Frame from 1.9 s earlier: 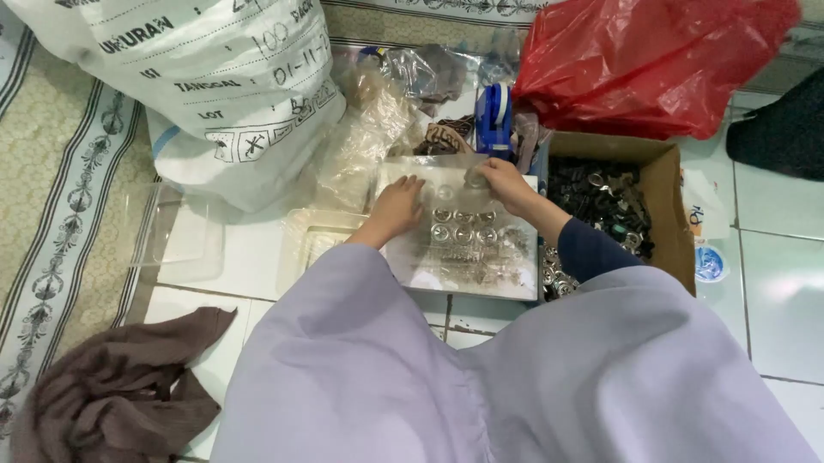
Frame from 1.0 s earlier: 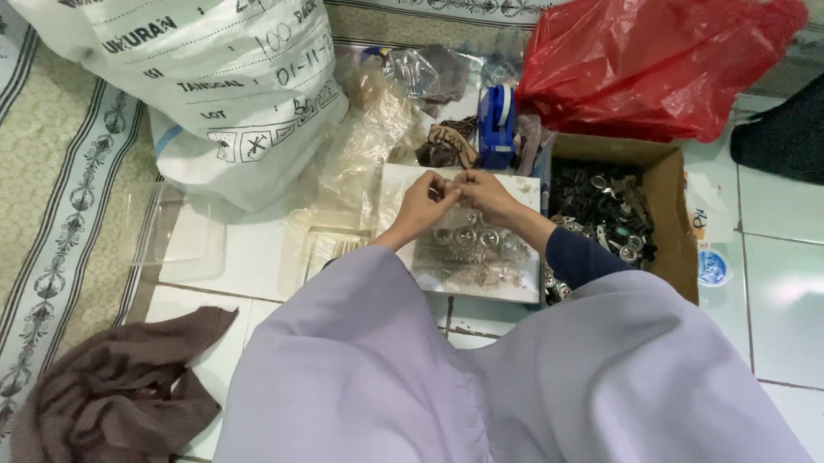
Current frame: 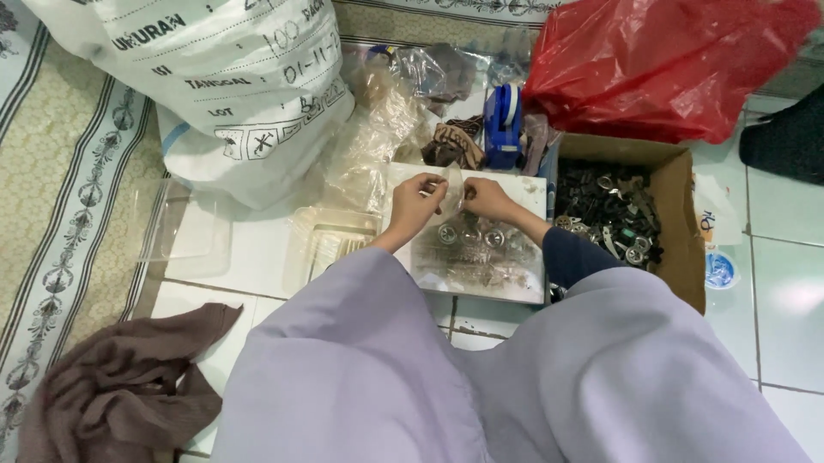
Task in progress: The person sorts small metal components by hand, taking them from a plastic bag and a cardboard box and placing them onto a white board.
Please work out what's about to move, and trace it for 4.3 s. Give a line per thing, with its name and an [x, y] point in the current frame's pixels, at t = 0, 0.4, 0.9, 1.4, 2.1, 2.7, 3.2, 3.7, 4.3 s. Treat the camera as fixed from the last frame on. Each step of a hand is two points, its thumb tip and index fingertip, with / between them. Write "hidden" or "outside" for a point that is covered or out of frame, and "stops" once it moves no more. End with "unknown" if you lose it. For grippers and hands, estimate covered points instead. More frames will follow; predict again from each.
small clear plastic bag: [449, 193] [448, 191] [441, 189] [427, 180] [448, 191] [414, 179] [445, 197] [457, 201] [463, 202]
round silver metal piece: [447, 234] [447, 234] [447, 234] [447, 234] [447, 234] [447, 234] [443, 236] [503, 187] [499, 189]
left hand: [446, 186]/[443, 182] [448, 182]/[444, 174] [433, 179]/[430, 175] [419, 174]/[416, 167] [442, 177]/[442, 172] [399, 164]/[401, 156] [445, 181]/[448, 176] [460, 189]/[463, 183] [464, 184]/[468, 181]
right hand: [461, 202]/[463, 194] [458, 177]/[464, 171] [443, 164]/[451, 155] [457, 207]/[448, 190] [481, 168]/[471, 167] [453, 241]/[447, 220] [446, 246]/[446, 228] [516, 182]/[507, 180] [505, 192]/[494, 181]

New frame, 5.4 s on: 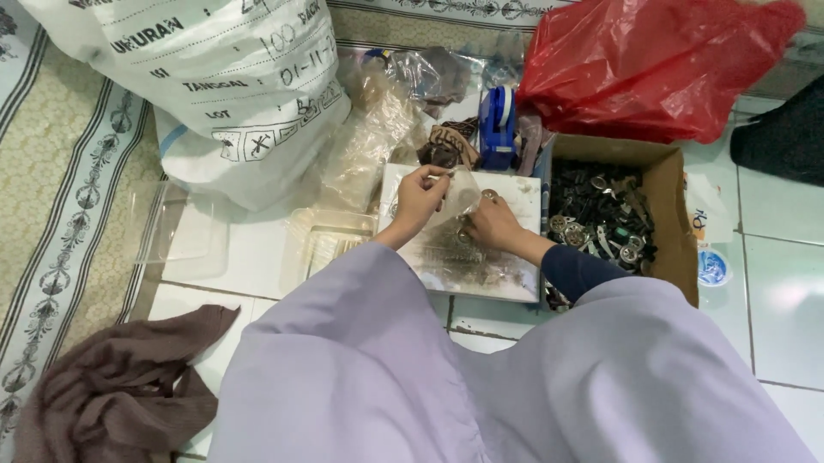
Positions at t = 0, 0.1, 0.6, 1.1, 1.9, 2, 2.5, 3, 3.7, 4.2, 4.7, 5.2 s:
round silver metal piece: [466, 221] [463, 217] [466, 217] [472, 205] [484, 183] [487, 169] hidden hidden hidden hidden hidden hidden
round silver metal piece: [467, 238] [467, 238] [467, 238] [467, 238] [467, 238] [467, 238] [467, 238] [465, 236] [469, 186] hidden hidden hidden
left hand: [447, 181]/[450, 174] [438, 180]/[441, 174] [437, 185]/[440, 180] [440, 190]/[442, 185] [442, 191]/[445, 187] [444, 191]/[445, 186] [434, 187]/[433, 184] [444, 181]/[444, 174] [443, 186]/[442, 182] [440, 174]/[438, 169] [444, 179]/[443, 176] [443, 179]/[442, 176]
right hand: [464, 227]/[466, 210] [466, 228]/[463, 208] [466, 230]/[464, 209] [467, 231]/[464, 207] [478, 176]/[488, 168] [481, 164]/[491, 156] [471, 167]/[473, 163] [465, 244]/[464, 225] [474, 185]/[473, 178] [458, 185]/[465, 175] [463, 209]/[466, 199] [489, 167]/[482, 168]

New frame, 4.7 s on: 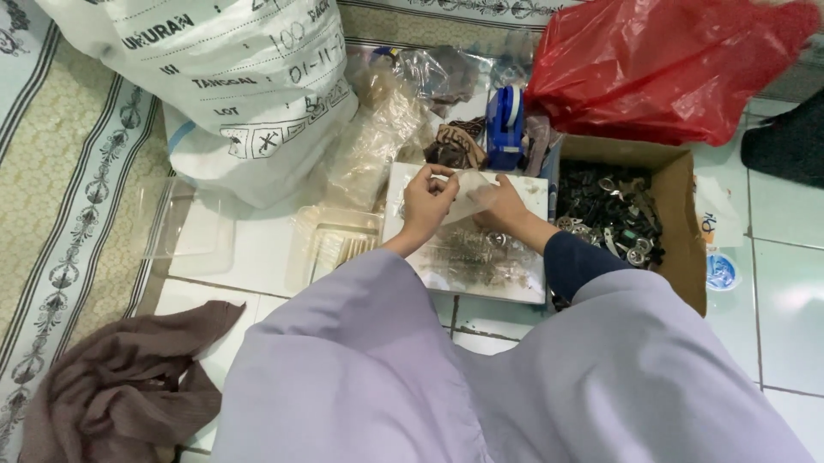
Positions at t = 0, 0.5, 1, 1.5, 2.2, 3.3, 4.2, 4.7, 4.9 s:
small clear plastic bag: [469, 197] [467, 197] [468, 190] [472, 202] [475, 205] [469, 203] [469, 194] [447, 179] [455, 182]
round silver metal piece: [498, 220] [498, 220] [498, 220] [494, 220] [493, 231] [488, 185] [483, 184] hidden hidden
left hand: [454, 180]/[453, 177] [453, 180]/[451, 177] [446, 167]/[444, 165] [461, 179]/[459, 176] [460, 185]/[459, 182] [454, 179]/[453, 176] [463, 167]/[461, 163] [426, 154]/[424, 150] [437, 159]/[434, 155]
right hand: [471, 210]/[474, 200] [499, 169]/[492, 170] [497, 190]/[488, 175] [489, 253]/[482, 216] [503, 251]/[486, 231] [494, 188]/[485, 183] [491, 181]/[488, 180] [503, 214]/[499, 198] [494, 253]/[494, 234]

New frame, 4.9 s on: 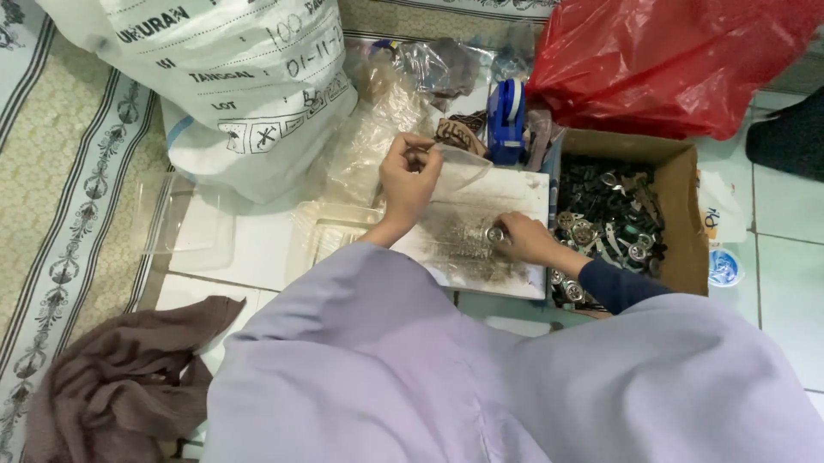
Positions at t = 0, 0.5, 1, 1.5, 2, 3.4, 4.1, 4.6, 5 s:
small clear plastic bag: [453, 174] [486, 204] [481, 202] [492, 181] [528, 147] [501, 167] [476, 205] [472, 225] [470, 205]
round silver metal piece: [494, 235] [496, 218] [499, 194] hidden hidden hidden hidden hidden hidden
left hand: [435, 151]/[432, 146] [478, 184]/[477, 178] [477, 180]/[476, 175] [473, 165]/[471, 162] [468, 171]/[446, 147] [474, 222]/[462, 197] [473, 249]/[474, 233] [466, 220]/[464, 209] [453, 168]/[457, 158]
right hand: [493, 245]/[494, 227] [488, 228]/[488, 220] [498, 203]/[502, 192] [462, 251]/[487, 198] [484, 181]/[481, 185] [498, 195]/[498, 193] [498, 218]/[489, 217] [493, 206]/[487, 198] [498, 168]/[498, 154]

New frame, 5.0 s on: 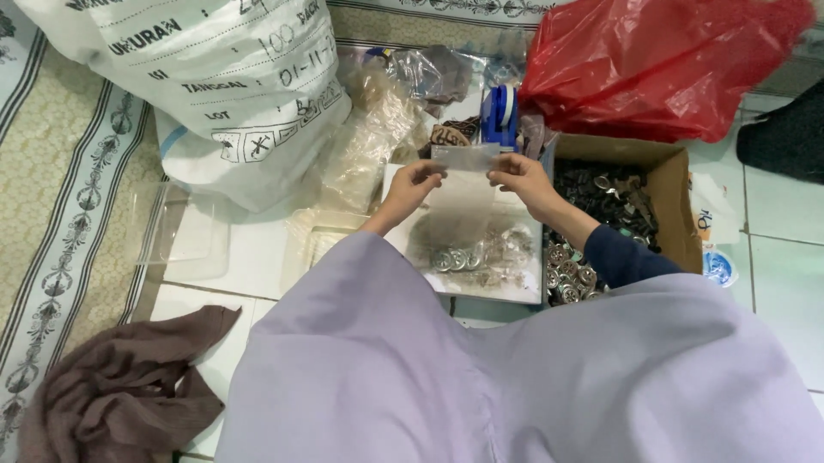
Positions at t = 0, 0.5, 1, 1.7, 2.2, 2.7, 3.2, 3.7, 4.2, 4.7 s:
small clear plastic bag: [461, 212] [461, 221] [461, 220] [460, 220] [460, 223] [460, 225] [460, 228] [459, 229] [460, 231] [459, 236]
left hand: [443, 176]/[447, 166] [436, 178]/[444, 168] [431, 177]/[442, 175] [441, 180]/[444, 169] [431, 182]/[446, 181] [437, 187]/[440, 175] [437, 196]/[441, 190] [435, 194]/[440, 186] [441, 207]/[442, 196] [436, 207]/[441, 200]
right hand: [488, 175]/[488, 162] [495, 175]/[492, 169] [499, 179]/[486, 180] [492, 177]/[489, 168] [496, 182]/[483, 179] [491, 185]/[484, 178] [491, 189]/[483, 182] [490, 196]/[485, 190] [489, 205]/[484, 198] [486, 211]/[480, 205]

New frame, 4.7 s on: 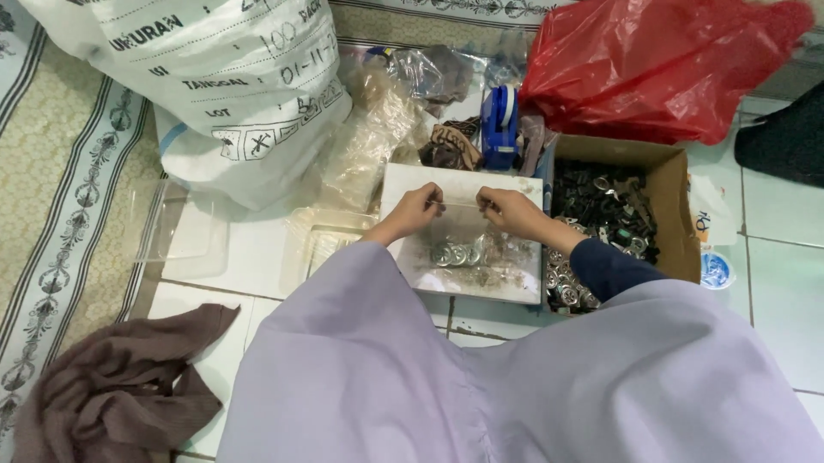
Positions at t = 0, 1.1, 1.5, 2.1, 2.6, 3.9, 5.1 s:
small clear plastic bag: [460, 237] [459, 234] [458, 236] [459, 235] [460, 236] [461, 234] [453, 205]
left hand: [437, 207]/[442, 201] [441, 222]/[444, 212] [441, 218]/[444, 210] [448, 228]/[444, 220] [452, 227]/[454, 218] [451, 224]/[450, 212] [454, 184]/[451, 187]
right hand: [486, 212]/[481, 206] [483, 221]/[480, 213] [481, 222]/[478, 213] [479, 226]/[478, 219] [467, 230]/[467, 218] [466, 231]/[468, 206] [460, 181]/[462, 177]

